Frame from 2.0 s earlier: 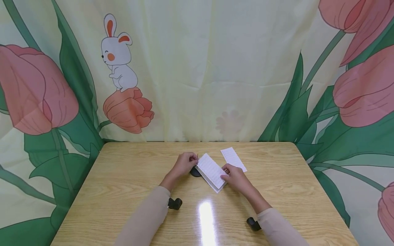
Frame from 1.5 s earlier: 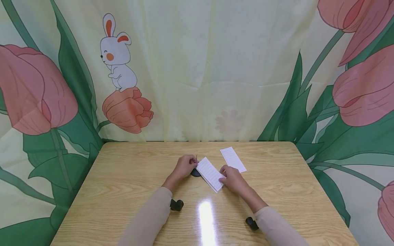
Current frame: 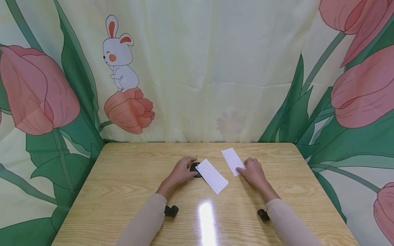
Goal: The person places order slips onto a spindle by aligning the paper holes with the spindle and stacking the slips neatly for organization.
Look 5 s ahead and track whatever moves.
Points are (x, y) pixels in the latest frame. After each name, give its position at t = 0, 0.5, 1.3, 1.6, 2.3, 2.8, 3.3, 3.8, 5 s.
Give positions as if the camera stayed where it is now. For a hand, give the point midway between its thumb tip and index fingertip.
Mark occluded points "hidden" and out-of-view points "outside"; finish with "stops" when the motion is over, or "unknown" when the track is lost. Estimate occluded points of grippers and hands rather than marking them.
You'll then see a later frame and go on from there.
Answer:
white lined order slip: (233, 162) (233, 162) (235, 161) (237, 161) (243, 153) (237, 146) (228, 144) (220, 145) (216, 156)
left hand: (199, 167) (199, 169) (199, 170) (200, 170) (198, 165) (195, 154) (197, 145) (201, 139) (200, 149)
right hand: (244, 168) (244, 168) (245, 168) (248, 166) (255, 157) (250, 150) (243, 147) (236, 148) (228, 160)

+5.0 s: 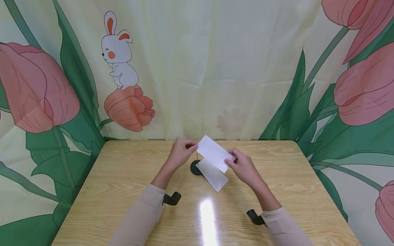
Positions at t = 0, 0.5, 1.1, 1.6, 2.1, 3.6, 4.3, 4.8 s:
white lined order slip: (215, 154) (216, 156) (215, 157) (215, 157) (215, 158) (213, 168) (212, 172) (212, 174)
left hand: (200, 147) (199, 149) (199, 150) (199, 151) (199, 151) (199, 159) (199, 163) (199, 164)
right hand: (228, 158) (227, 161) (227, 161) (227, 161) (227, 162) (224, 172) (224, 176) (224, 177)

